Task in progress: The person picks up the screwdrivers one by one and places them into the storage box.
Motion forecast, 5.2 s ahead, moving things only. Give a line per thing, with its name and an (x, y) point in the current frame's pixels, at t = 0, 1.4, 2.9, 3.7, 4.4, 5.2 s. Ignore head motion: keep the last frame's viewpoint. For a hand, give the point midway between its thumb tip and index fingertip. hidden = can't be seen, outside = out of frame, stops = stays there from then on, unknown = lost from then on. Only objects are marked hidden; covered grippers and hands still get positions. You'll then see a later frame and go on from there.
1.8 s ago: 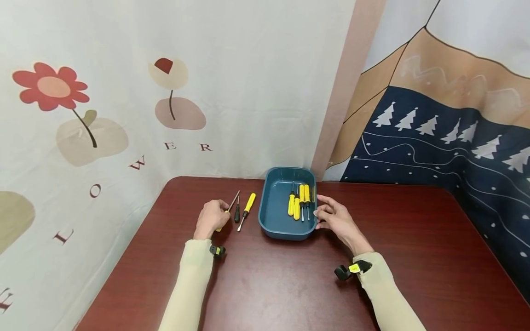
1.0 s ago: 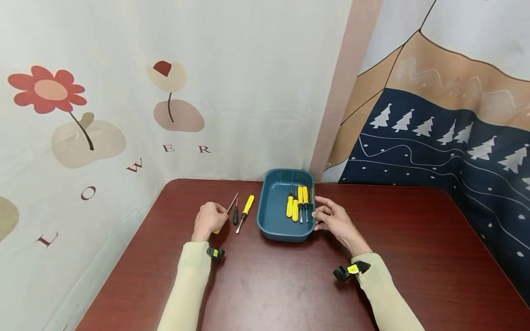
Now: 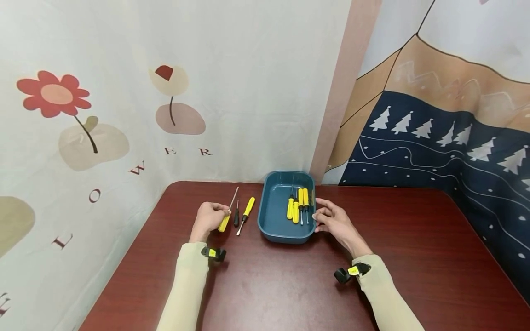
yellow-handled screwdriver: (229, 211) (245, 204) (269, 198) (278, 197) (283, 201) (285, 205)
left hand: (222, 212) (237, 205) (262, 199) (269, 202) (276, 200) (278, 203)

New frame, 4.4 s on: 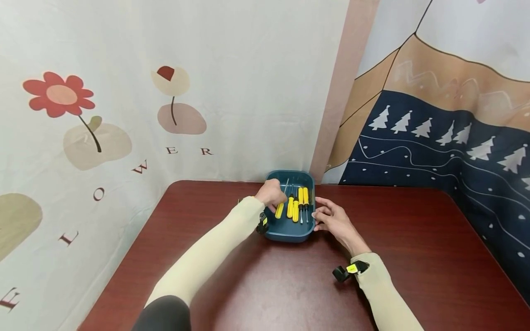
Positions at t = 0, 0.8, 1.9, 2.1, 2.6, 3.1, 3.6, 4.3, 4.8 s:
left hand: (276, 199) (278, 202) (278, 204) (278, 201) (280, 197) (284, 191) (287, 191) (278, 191) (263, 183)

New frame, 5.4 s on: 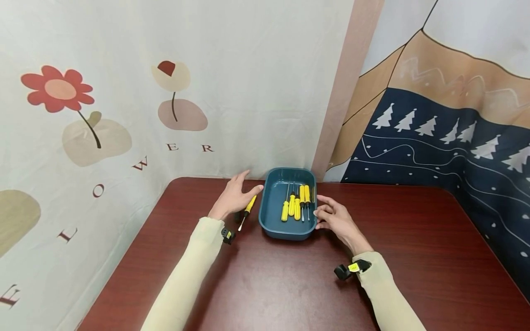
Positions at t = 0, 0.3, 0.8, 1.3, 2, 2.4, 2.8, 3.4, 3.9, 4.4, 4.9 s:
black-handled screwdriver: hidden (238, 211) (238, 211) (238, 211) (239, 207) (238, 207) (237, 206) (237, 202) (242, 200) (247, 198) (251, 196)
left hand: (248, 179) (242, 181) (238, 193) (235, 199) (233, 204) (232, 204) (230, 203) (230, 199) (236, 197) (240, 195) (245, 193)

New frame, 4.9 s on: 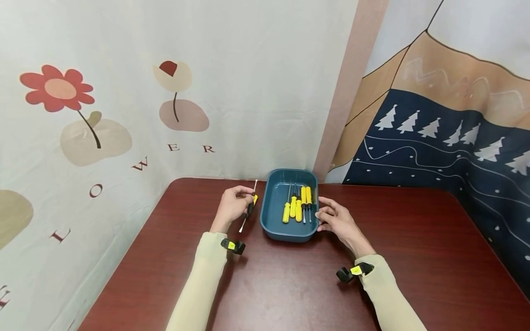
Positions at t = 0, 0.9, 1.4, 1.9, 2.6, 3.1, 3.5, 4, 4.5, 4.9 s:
black-handled screwdriver: (253, 198) (263, 193) (269, 188) (275, 185) (283, 186) (285, 191) (285, 194) (285, 196) stops
left hand: (246, 195) (257, 193) (263, 188) (269, 186) (278, 186) (278, 189) (279, 186) (280, 187) (281, 193) (281, 192)

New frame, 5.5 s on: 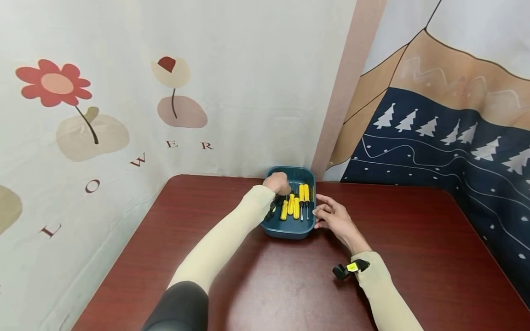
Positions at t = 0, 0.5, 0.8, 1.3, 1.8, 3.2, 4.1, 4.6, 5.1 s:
left hand: (280, 189) (286, 183) (290, 183) (287, 181) (272, 175) (245, 192) (242, 201) (241, 198) (240, 191)

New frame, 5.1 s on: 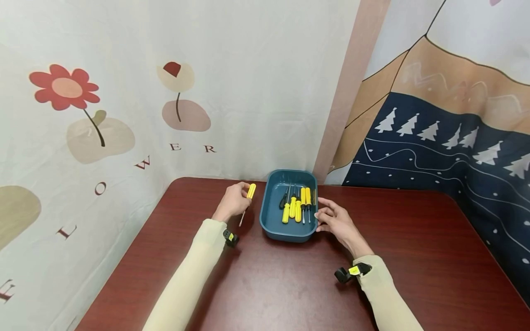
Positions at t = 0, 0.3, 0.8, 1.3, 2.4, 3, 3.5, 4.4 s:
yellow and black screwdriver: (248, 202) (248, 199) (251, 194) (260, 190) (276, 189) (280, 193) (278, 196) (278, 201)
left hand: (243, 193) (243, 190) (246, 184) (255, 180) (272, 178) (275, 185) (278, 187) (280, 190)

